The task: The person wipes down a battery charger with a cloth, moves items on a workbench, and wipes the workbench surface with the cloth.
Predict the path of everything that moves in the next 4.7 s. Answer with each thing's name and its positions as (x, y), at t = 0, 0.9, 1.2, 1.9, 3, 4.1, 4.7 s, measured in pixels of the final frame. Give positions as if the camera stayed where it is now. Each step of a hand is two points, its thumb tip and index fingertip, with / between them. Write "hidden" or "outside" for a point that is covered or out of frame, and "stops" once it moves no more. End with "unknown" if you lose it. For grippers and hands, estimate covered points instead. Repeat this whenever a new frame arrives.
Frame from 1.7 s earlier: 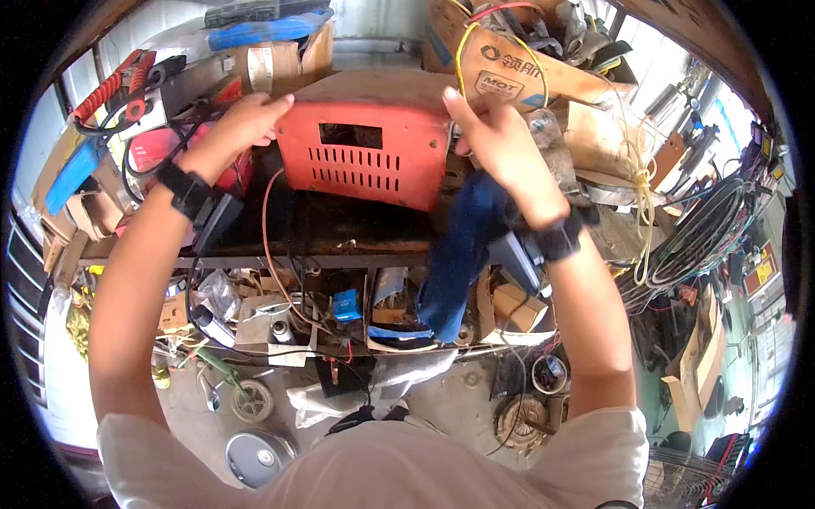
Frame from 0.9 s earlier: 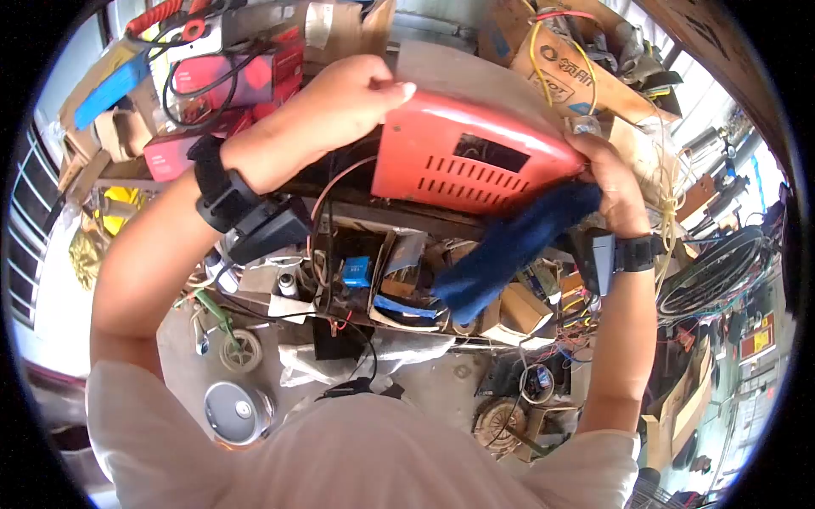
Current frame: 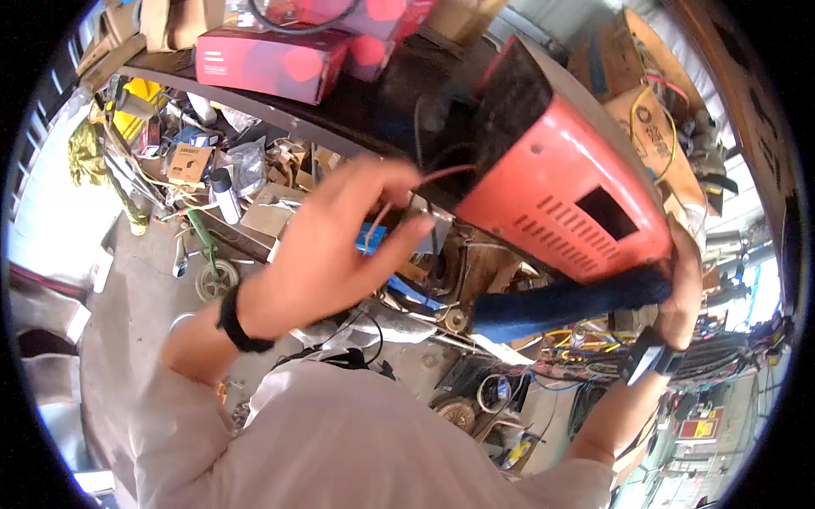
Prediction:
red battery charger: (570, 172) (558, 176) (556, 173) (496, 121) (525, 124) stops
blue cloth: (567, 305) (539, 326) (547, 309) (477, 294) (501, 319) (579, 235) (576, 244)
red and black charger cables: (395, 201) (362, 184) (329, 171) (334, 119) (376, 160) stops
left hand: (425, 224)/(410, 185) (403, 236)/(380, 184) (350, 179)/(343, 186) (346, 106)/(335, 80) (465, 308)/(467, 294) (508, 252)/(535, 244) (547, 190)/(591, 168)
right hand: (678, 223)/(664, 209) (671, 232)/(658, 230) (675, 230)/(659, 226) (553, 204)/(587, 203) (524, 337)/(531, 316) (571, 255)/(590, 219) (557, 260)/(593, 225)

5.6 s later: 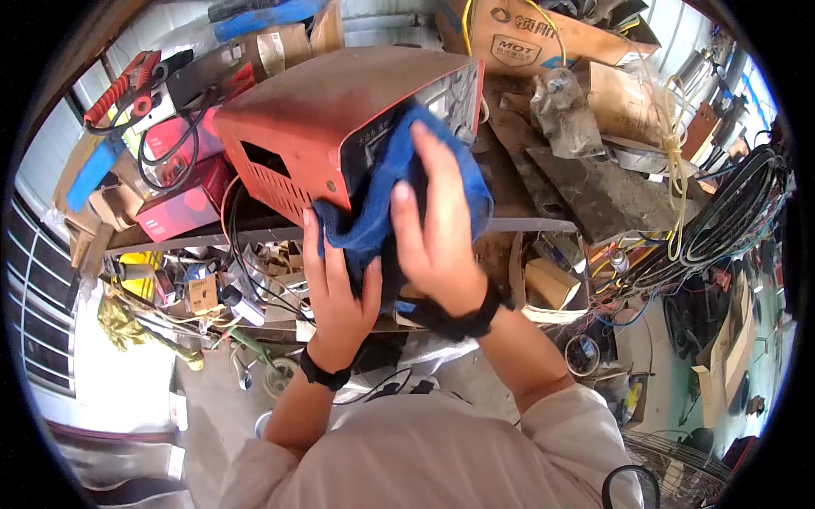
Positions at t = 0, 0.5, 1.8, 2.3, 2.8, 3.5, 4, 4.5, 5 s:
blue cloth: (395, 197) (383, 193) (391, 211) (376, 239) (360, 247) (374, 258) (381, 247) (364, 242) (377, 223)
left hand: (367, 258)/(331, 227) (361, 267)/(336, 234) (362, 269)/(340, 237) (313, 232)/(305, 215) (360, 271)/(337, 236) (365, 275)/(345, 250) (345, 252)/(331, 240) (333, 270)/(328, 274) (354, 254)/(362, 246)
right hand: (402, 190)/(421, 132) (390, 205)/(377, 160) (396, 218)/(388, 198) (394, 220)/(395, 186) (382, 247)/(375, 217) (404, 232)/(409, 216) (410, 214)/(410, 190) (386, 203)/(387, 174) (397, 165)/(410, 144)

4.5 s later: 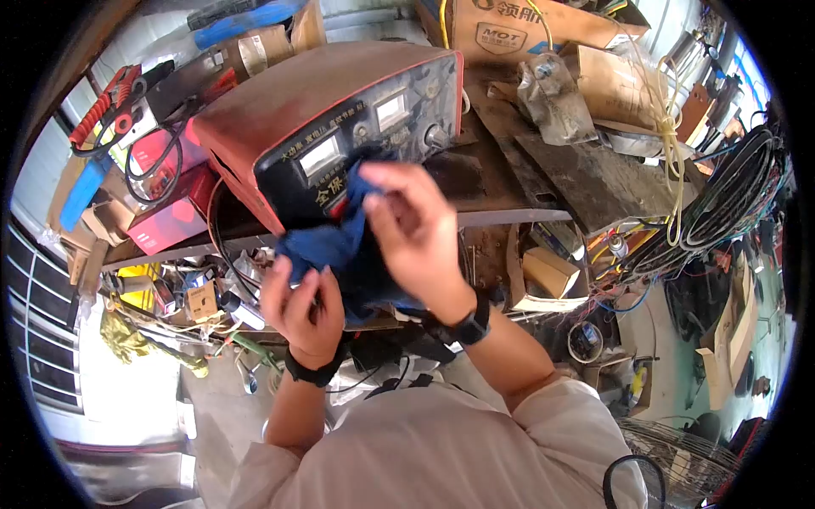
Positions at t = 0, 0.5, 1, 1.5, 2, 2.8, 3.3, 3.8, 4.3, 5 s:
blue cloth: (349, 244) (360, 224) (349, 171) (364, 176) (366, 194) (364, 193) (380, 194) (381, 189) (386, 241) (367, 304)
left hand: (321, 274)/(315, 279) (339, 258)/(345, 249) (321, 241)/(336, 225) (330, 240)/(348, 228) (316, 224)/(325, 211) (334, 257)/(324, 229) (350, 269)/(348, 242) (351, 270)/(344, 249) (355, 257)/(363, 241) (335, 302)/(333, 289)
right hand: (369, 203)/(368, 173) (379, 163)/(391, 141) (351, 157)/(355, 125) (367, 143)/(384, 96) (380, 143)/(402, 96) (334, 249)/(362, 180) (353, 192)/(406, 150) (348, 242)/(375, 191) (385, 201)/(389, 171) (377, 330)/(383, 303)

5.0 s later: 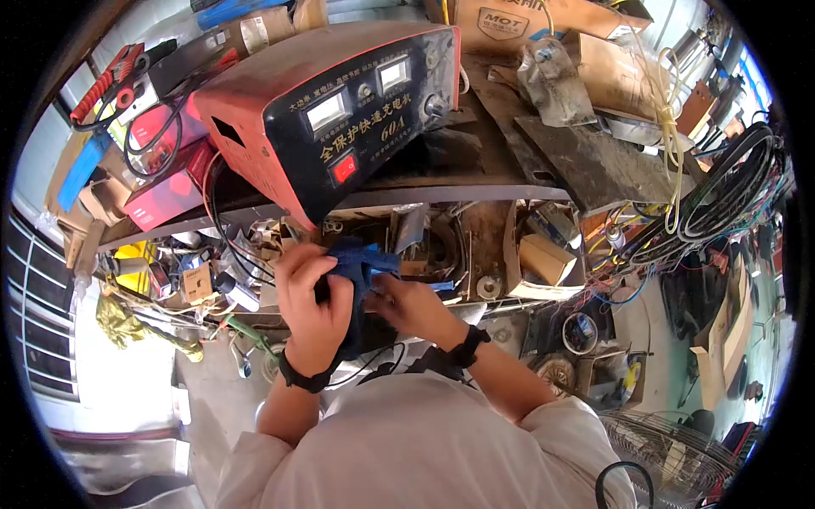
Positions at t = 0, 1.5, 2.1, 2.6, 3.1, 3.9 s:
blue cloth: (362, 277) (334, 196) (357, 128) (379, 124) (397, 127) (417, 146)
left hand: (329, 273)/(327, 256) (298, 279)/(280, 297) (313, 196)/(297, 166) (328, 192)/(334, 152) (343, 196)/(353, 154) (386, 194)/(391, 155)
right hand: (371, 306)/(378, 280) (364, 169)/(407, 78) (408, 75)/(419, 35) (416, 75)/(430, 40) (434, 61)/(446, 34) (436, 104)/(444, 86)

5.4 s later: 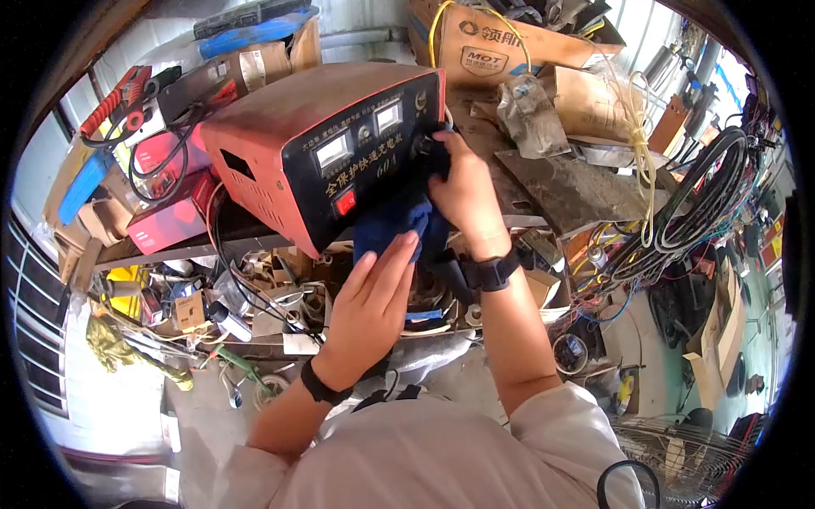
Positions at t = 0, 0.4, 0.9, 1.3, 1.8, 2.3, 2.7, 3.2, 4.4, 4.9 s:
blue cloth: (401, 219) (396, 201) (404, 214) (406, 205) (377, 200) (315, 194) (267, 215) (319, 147) (435, 105) (300, 134)
left hand: (393, 286)/(398, 260) (362, 286)/(358, 260) (373, 287)/(370, 261) (383, 287)/(380, 261) (341, 281)/(304, 252) (287, 281)/(230, 255) (274, 273)/(212, 242) (332, 239)/(325, 199) (406, 220)/(404, 164) (345, 247)/(314, 207)
right hand: (434, 168)/(441, 135) (399, 204)/(401, 150) (422, 153)/(436, 135) (426, 155)/(439, 127) (425, 100)/(428, 65) (322, 47)/(331, 43) (236, 157)/(256, 124) (320, 107)/(327, 94) (463, 17)/(470, 20) (240, 62)/(229, 64)

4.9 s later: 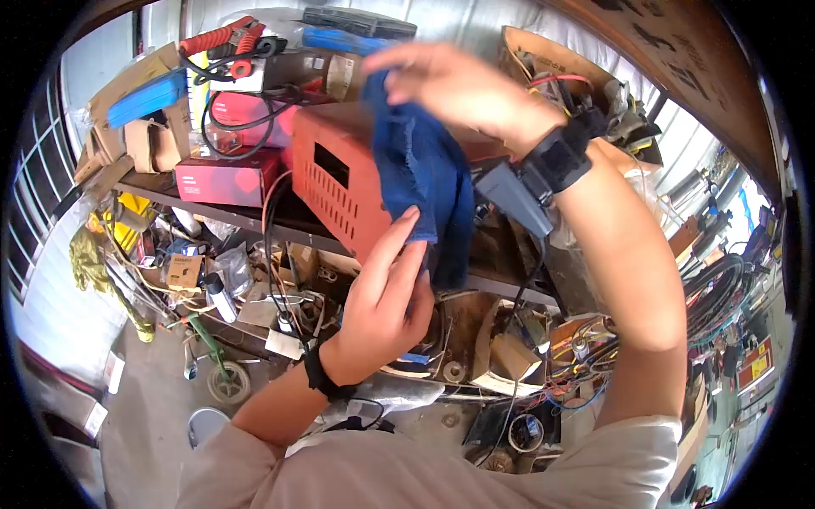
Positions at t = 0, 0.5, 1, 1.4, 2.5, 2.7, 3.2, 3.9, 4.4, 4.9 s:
blue cloth: (423, 172) (436, 163) (511, 170) (496, 132) (497, 150) (508, 119) (390, 132) (450, 130) (452, 111) (490, 156)
left hand: (419, 275)/(422, 235) (452, 254)/(459, 213) (496, 231)/(505, 198) (496, 250)/(512, 207) (513, 220)/(516, 200) (531, 221)/(530, 207) (470, 243)/(477, 216) (498, 230)/(502, 213) (521, 266)/(528, 245) (491, 276)/(505, 256)
right hand: (390, 82)/(372, 75) (410, 131)/(397, 123) (520, 143)/(515, 132) (495, 60)/(488, 46) (500, 118)/(511, 115) (530, 85)/(529, 80) (321, 116)/(297, 113) (439, 116)/(420, 111) (418, 77)/(394, 66) (460, 133)/(445, 116)

